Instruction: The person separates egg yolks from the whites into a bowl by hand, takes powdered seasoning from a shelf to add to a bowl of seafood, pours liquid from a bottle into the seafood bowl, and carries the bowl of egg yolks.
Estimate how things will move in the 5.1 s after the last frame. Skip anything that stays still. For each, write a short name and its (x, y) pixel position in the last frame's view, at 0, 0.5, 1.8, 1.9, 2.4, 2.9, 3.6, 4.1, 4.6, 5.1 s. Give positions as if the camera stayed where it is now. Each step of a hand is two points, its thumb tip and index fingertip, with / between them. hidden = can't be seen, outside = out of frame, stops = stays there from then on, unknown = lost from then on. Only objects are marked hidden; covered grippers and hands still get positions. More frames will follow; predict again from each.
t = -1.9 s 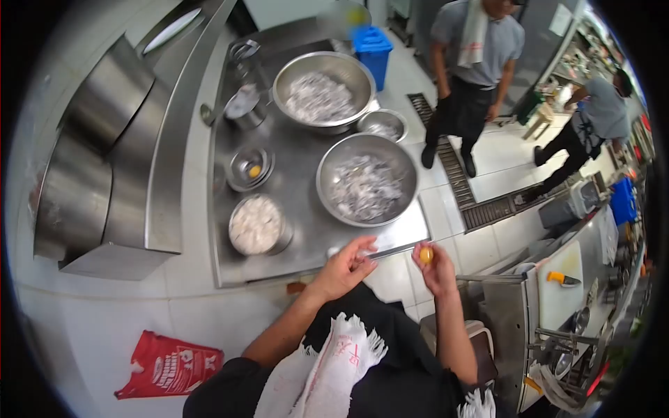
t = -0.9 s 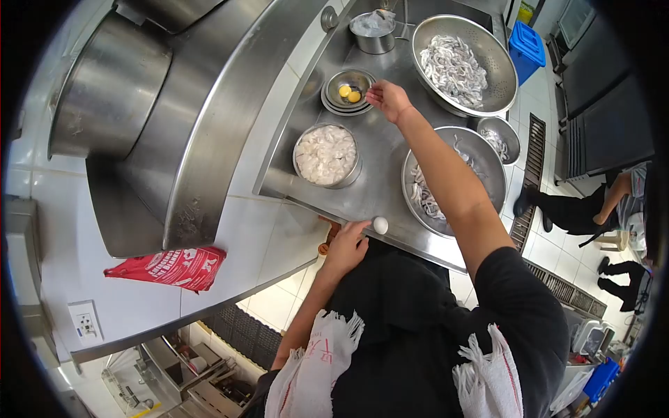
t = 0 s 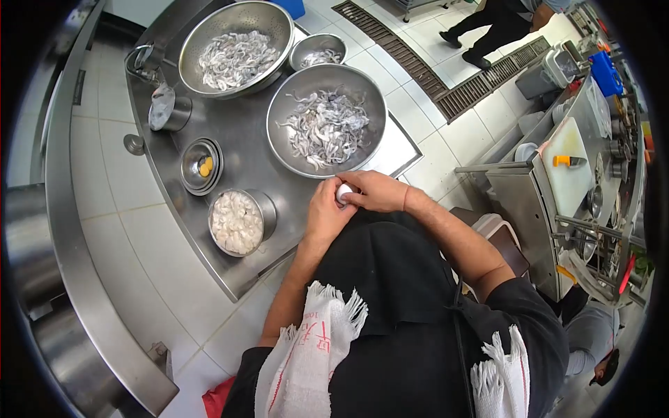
white egg (shell): (344, 193) (408, 117) (328, 122) (322, 123) (322, 125) (322, 125) (321, 125) (311, 121) (316, 125) (322, 118)
left hand: (353, 200)/(341, 181) (358, 180)/(343, 155) (334, 132)/(319, 112) (329, 132)/(316, 116) (326, 133)/(319, 111) (328, 133)/(322, 115) (328, 132)/(321, 115) (314, 123)/(309, 114) (327, 120)/(321, 123) (323, 119)/(313, 118)
right hand: (347, 197)/(341, 185) (405, 122)/(408, 107) (327, 107)/(324, 121) (325, 115)/(319, 120) (329, 123)/(318, 118) (329, 123)/(317, 120) (329, 122)/(318, 121) (333, 118)/(321, 118) (329, 107)/(321, 117) (329, 99)/(320, 113)

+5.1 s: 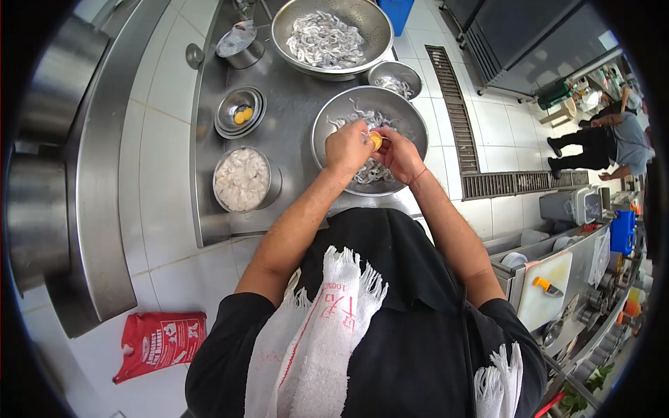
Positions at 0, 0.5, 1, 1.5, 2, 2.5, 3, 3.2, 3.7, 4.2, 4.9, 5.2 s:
white egg (shell): (371, 138) (362, 125) (313, 121) (311, 135) (271, 142) (240, 202) (353, 207) (429, 265) (469, 347) hidden hidden hidden
egg yolk: (375, 140) (373, 141) (379, 124) (386, 121) (362, 134) (239, 114) hidden hidden hidden hidden hidden hidden
left hand: (372, 140)/(364, 134) (356, 130)/(354, 123) (308, 124)/(302, 121) (305, 135)/(300, 133) (268, 141)/(264, 139) (236, 201)/(233, 199) (347, 204)/(347, 200) (430, 264)/(437, 257) (467, 347)/(487, 344) (481, 309)/(493, 296) (521, 189)/(515, 178) (530, 154)/(524, 146)
right hand: (386, 127)/(371, 133) (378, 121)/(363, 128) (388, 104)/(371, 111) (398, 102)/(380, 108) (369, 117)/(356, 122) (245, 88)/(240, 97) (370, 176)/(357, 181) (444, 243)/(427, 240) (478, 345)/(476, 337) (444, 316)/(440, 315) (571, 186)/(572, 181) (590, 182)/(592, 181)

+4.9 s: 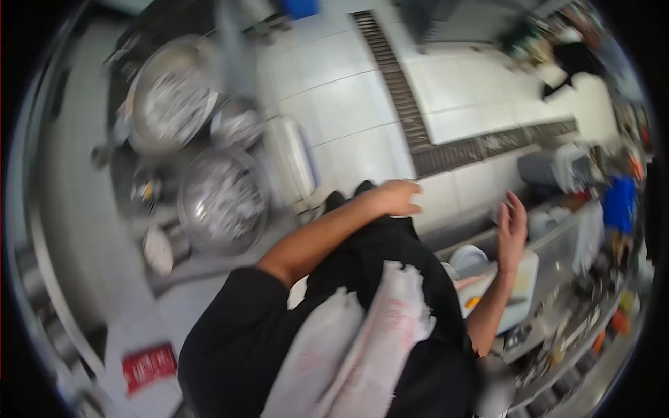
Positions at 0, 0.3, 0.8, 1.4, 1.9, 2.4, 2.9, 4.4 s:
left hand: (419, 211)/(418, 192) (440, 155)/(435, 141) (424, 97)/(411, 98) (504, 74)/(496, 73) (577, 90)/(572, 87) (573, 72)/(571, 69) (593, 88)/(591, 87) (641, 198)/(639, 202)
right hand: (504, 207)/(508, 195) (551, 186)/(556, 181) (586, 177)/(588, 177) (531, 183)/(525, 185) (593, 158)/(593, 160) (632, 156)/(633, 158) (638, 175)/(638, 178) (634, 275)/(633, 282)

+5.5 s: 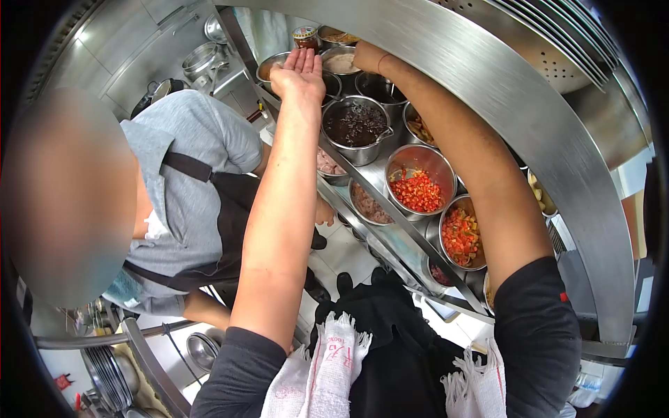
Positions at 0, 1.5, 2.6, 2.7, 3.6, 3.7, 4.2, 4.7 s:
metal seasoning spoon: hidden hidden (312, 56) (307, 55) (339, 53) (334, 49) (316, 43) (344, 51)
left hand: (273, 63)/(297, 49) (283, 60)/(299, 41) (288, 56)/(305, 38) (288, 55)/(305, 37) (276, 58)/(295, 41) (277, 58)/(296, 41) (297, 53)/(316, 37) (279, 69)/(299, 47)
right hand: (348, 32)/(346, 25) (369, 34)/(366, 32) (355, 30)/(354, 27) (342, 31)/(342, 26) (370, 26)/(370, 21) (375, 28)/(374, 22) (348, 39)/(349, 32) (355, 49)/(357, 41)

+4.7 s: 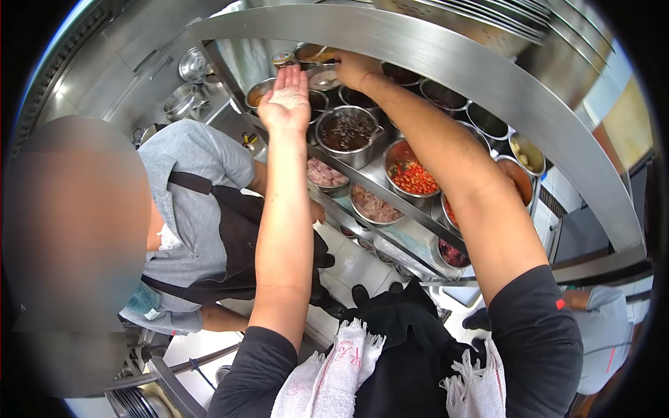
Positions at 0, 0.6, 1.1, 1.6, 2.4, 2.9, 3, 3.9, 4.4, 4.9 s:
left hand: (269, 89)/(283, 67) (310, 228)/(314, 195) (492, 269)/(499, 257) (568, 200)/(569, 198) (586, 126)/(587, 126) unknown
right hand: (334, 61)/(334, 54) (425, 289)/(419, 277) (539, 307)/(534, 307) (511, 346)/(507, 351) (569, 255)/(568, 258) (578, 181)/(576, 183) (578, 179)/(577, 182) (578, 124)/(577, 125) (586, 107)/(585, 108) (577, 93)/(582, 94)

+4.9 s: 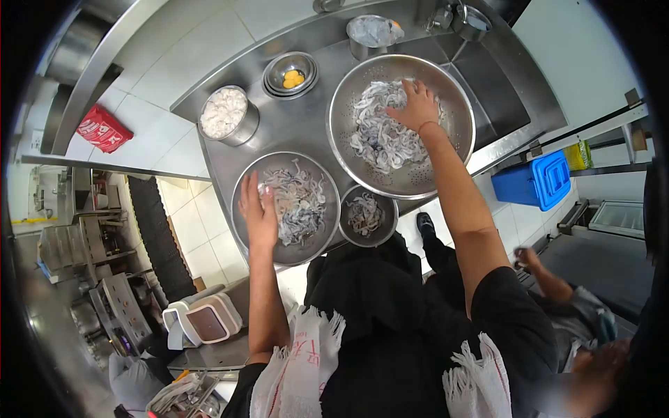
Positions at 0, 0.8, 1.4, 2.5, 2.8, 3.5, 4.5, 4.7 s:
small steel bowl: (367, 215) (367, 215) (364, 217) (284, 199) (288, 194) (283, 184) (282, 187) (281, 178)
left hand: (270, 189)/(256, 173) (229, 216)/(241, 204) (240, 220)/(246, 207) (258, 210)/(256, 207) (256, 206)/(252, 207) (246, 197)/(244, 194) (282, 202)/(277, 187) (292, 218)/(288, 210)
right hand: (391, 110)/(406, 82) (298, 201)/(301, 185) (385, 226)/(396, 220) (304, 196)/(313, 186) (272, 205)/(268, 189) (262, 193)/(259, 187) (301, 179)/(297, 165) (304, 174)/(298, 157)

